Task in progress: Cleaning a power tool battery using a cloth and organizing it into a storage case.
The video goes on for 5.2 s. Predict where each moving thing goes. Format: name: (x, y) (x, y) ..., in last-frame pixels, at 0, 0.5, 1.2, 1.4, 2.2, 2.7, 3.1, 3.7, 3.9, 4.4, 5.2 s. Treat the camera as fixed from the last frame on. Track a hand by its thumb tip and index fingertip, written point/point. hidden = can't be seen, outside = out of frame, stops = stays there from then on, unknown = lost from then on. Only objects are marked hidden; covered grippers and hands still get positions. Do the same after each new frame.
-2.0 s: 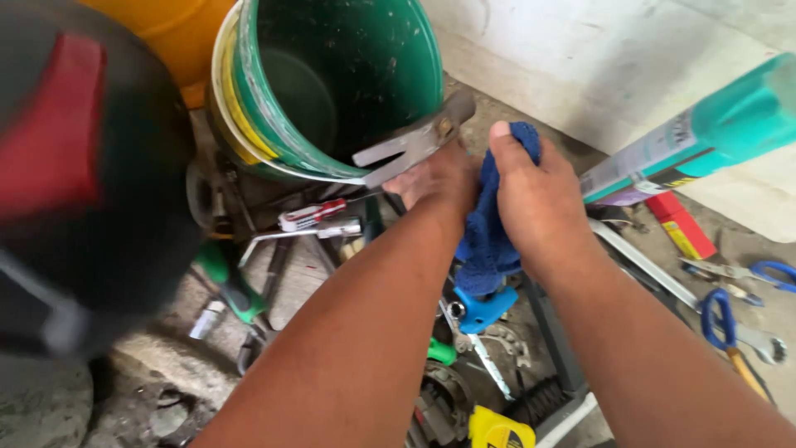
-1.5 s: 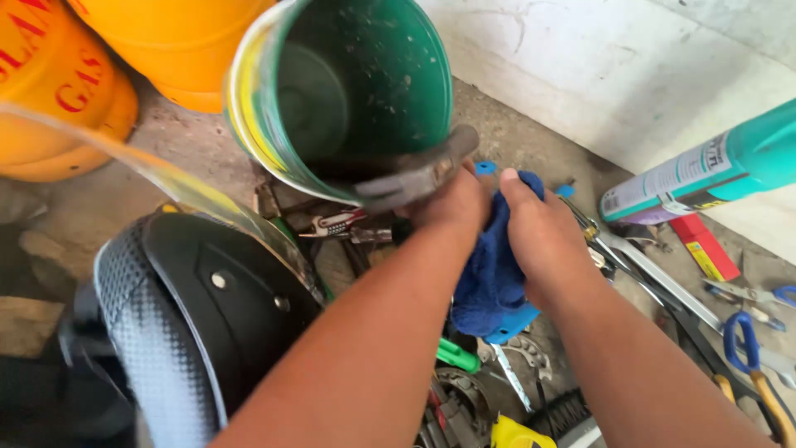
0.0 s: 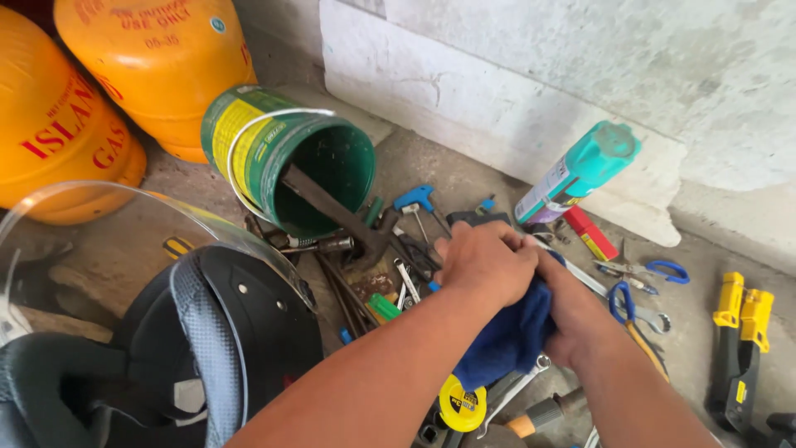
black Makita battery: (479, 224) (508, 287) (438, 295) (392, 259) (380, 237) (420, 229) (496, 238) (525, 231) (548, 218) (689, 163) outside
blue cloth: (507, 336) (517, 343) (470, 358) (421, 329) (411, 297) (450, 291) (528, 307) (568, 308) (591, 309) (742, 313) outside
rusty claw hammer: (338, 218) (338, 218) (341, 250) (327, 262) hidden hidden hidden hidden hidden hidden (444, 322)
left hand: (536, 251)/(519, 249) (477, 253)/(464, 237) (326, 222)/(314, 208) (331, 228)/(323, 215) (351, 213)/(356, 196) (364, 208)/(363, 197) (396, 272)/(395, 267) (475, 207)/(451, 231) (535, 169)/(528, 231) outside/(700, 184) outside
right hand: (527, 240)/(497, 256) (528, 259)/(517, 275) (459, 276)/(474, 301) (410, 246)/(418, 266) (395, 218)/(405, 240) (442, 210)/(448, 232) (523, 224)/(520, 250) (577, 218)/(573, 245) (594, 206)/(588, 219) (763, 197)/(729, 213) unknown

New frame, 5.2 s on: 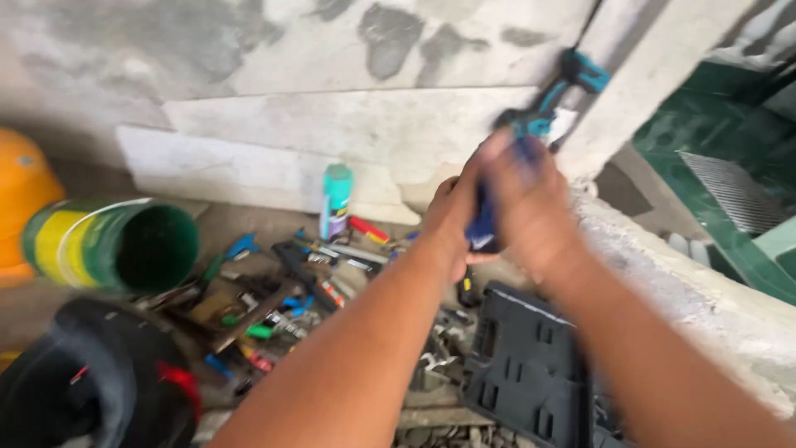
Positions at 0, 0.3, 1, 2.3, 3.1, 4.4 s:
black Makita battery: (483, 218) (518, 291) (488, 262) (578, 252) (563, 235) hidden
blue cloth: (491, 199) (528, 222) (513, 262) (601, 289) (616, 251) (555, 237)
left hand: (486, 164)/(480, 188) (511, 214)/(526, 234) (487, 231)/(483, 242) (577, 223)/(582, 244) (606, 236)/(553, 235) (509, 208)/(557, 232)
right hand: (494, 153)/(536, 142) (516, 188)/(547, 181) (523, 233)/(545, 232) (644, 238)/(576, 235) (610, 233)/(612, 222) (527, 265)/(561, 225)

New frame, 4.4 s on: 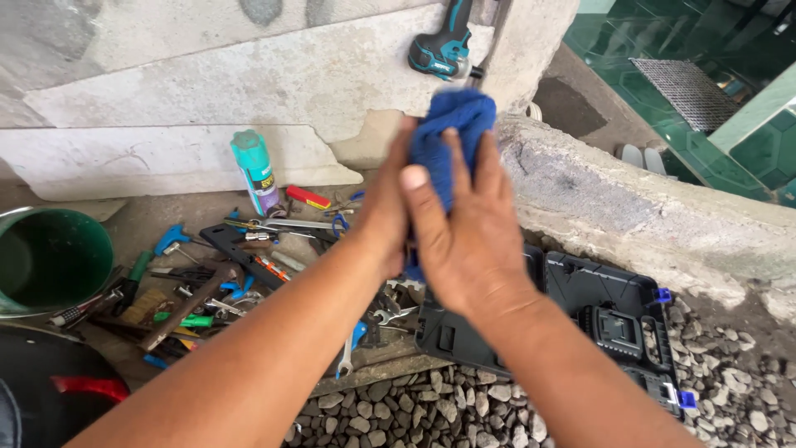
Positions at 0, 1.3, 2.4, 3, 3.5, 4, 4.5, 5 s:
black Makita battery: hidden (419, 168) (415, 154) (397, 163) (473, 218) (442, 189) (498, 244) (443, 196)
blue cloth: (445, 143) (460, 174) (451, 152) (437, 170) (516, 145) (475, 158) (519, 169) (470, 159)
left hand: (393, 119)/(463, 142) (400, 132)/(437, 149) (417, 145)/(455, 159) (385, 127)/(418, 141) (483, 189)/(491, 171) (461, 228)/(449, 162) (498, 263)/(507, 212) (466, 201)/(455, 178)
right hand: (408, 179)/(459, 130) (457, 141)/(461, 150) (429, 161)/(461, 126) (423, 166)/(455, 152) (558, 108)/(488, 128) (513, 143)/(502, 136) (540, 126)/(541, 177) (454, 163)/(488, 151)

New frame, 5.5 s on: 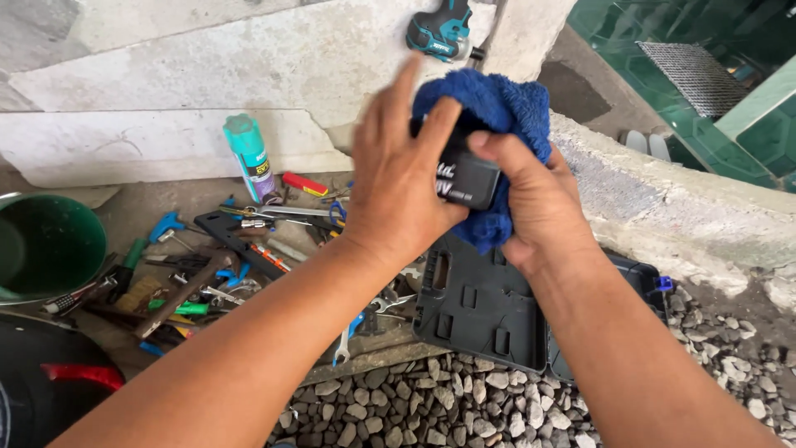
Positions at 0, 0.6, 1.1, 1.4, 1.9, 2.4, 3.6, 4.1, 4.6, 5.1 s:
black Makita battery: (463, 172) (437, 135) (387, 149) (381, 159) hidden hidden (410, 140) (432, 195) hidden hidden
blue cloth: (498, 131) (482, 161) (480, 139) (539, 149) (405, 195) (418, 205) (408, 210) (480, 194) (442, 214) (452, 191)
left hand: (476, 203)/(464, 103) (384, 92)/(438, 112) (352, 107)/(403, 120) (347, 114)/(383, 133) (400, 151)/(445, 143) (390, 149)/(411, 175) (395, 132)/(412, 172) (461, 200)/(438, 181) (445, 226)/(438, 153) (463, 220)/(437, 152)
right hand: (479, 141)/(489, 121) (489, 123)/(440, 139) (518, 115)/(490, 132) (583, 110)/(558, 123) (400, 175)/(413, 135) (430, 180)/(438, 146) (423, 185)/(462, 157) (503, 163)/(467, 160) (431, 188)/(453, 157) (449, 178)/(460, 153)

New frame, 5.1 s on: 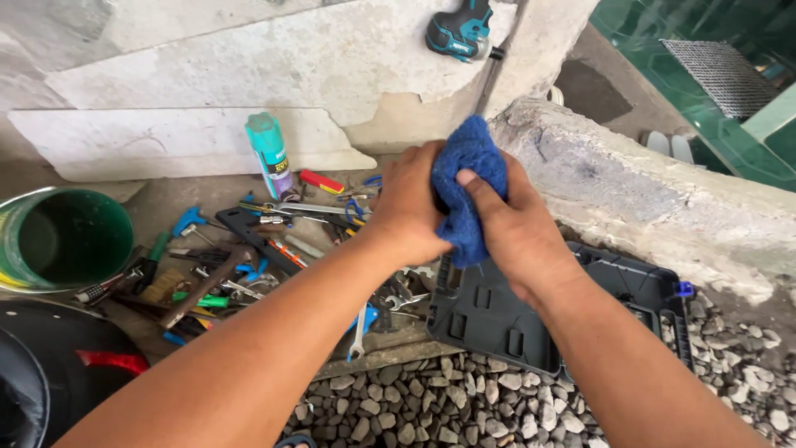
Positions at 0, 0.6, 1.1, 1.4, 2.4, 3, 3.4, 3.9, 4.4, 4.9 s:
black Makita battery: hidden (439, 195) (468, 213) (485, 223) (464, 209) (477, 216) (429, 159) (418, 163) (412, 156) (405, 133)
blue cloth: (468, 187) (465, 191) (475, 195) (509, 215) (508, 178) (526, 162) (469, 194) (467, 193) (452, 201) (439, 181)
left hand: (477, 216)/(453, 147) (461, 226)/(447, 150) (470, 232)/(452, 170) (482, 262)/(488, 186) (478, 144)/(484, 160) (453, 139)/(492, 171) (406, 117)/(443, 138) (399, 130)/(393, 164) (388, 125)/(384, 159) (379, 113)/(441, 133)
right hand: (465, 173)/(476, 148) (467, 178)/(485, 158) (482, 186)/(499, 171) (526, 171)/(502, 172) (528, 142)/(492, 149) (535, 150)/(496, 158) (497, 157)/(457, 164) (474, 175)/(469, 168) (458, 182)/(452, 166) (458, 187)/(462, 155)

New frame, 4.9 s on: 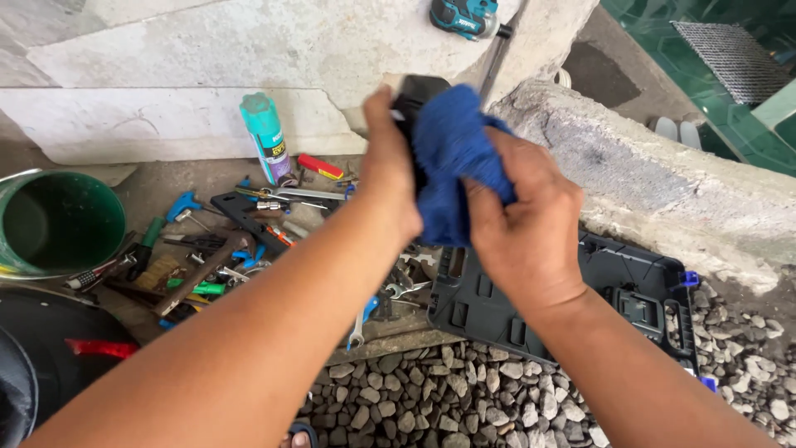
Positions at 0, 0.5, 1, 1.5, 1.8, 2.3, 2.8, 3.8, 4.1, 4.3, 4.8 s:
black Makita battery: (417, 112) (464, 202) (437, 127) (497, 210) (468, 245) (456, 249) (440, 114) (421, 130) hidden hidden hidden
blue cloth: (454, 162) (520, 166) (470, 169) (553, 160) (521, 168) (507, 166) (484, 172) (454, 191) (457, 179) (477, 176) (436, 168)
left hand: (389, 90)/(456, 112) (461, 117)/(486, 145) (412, 94)/(466, 124) (506, 105)/(523, 154) (481, 110)/(493, 132) (471, 112)/(483, 150) (382, 77)/(452, 93) (404, 91)/(471, 118) (410, 91)/(474, 117) (451, 116)/(502, 144) (382, 101)/(459, 121)
right hand: (474, 169)/(479, 134) (557, 117)/(511, 143) (476, 153)/(479, 140) (556, 120)/(515, 139) (523, 126)/(502, 121) (541, 120)/(520, 110) (512, 133)/(502, 129) (459, 170)/(475, 150) (460, 167)/(487, 133) (471, 156)/(493, 125) (429, 184)/(481, 120)

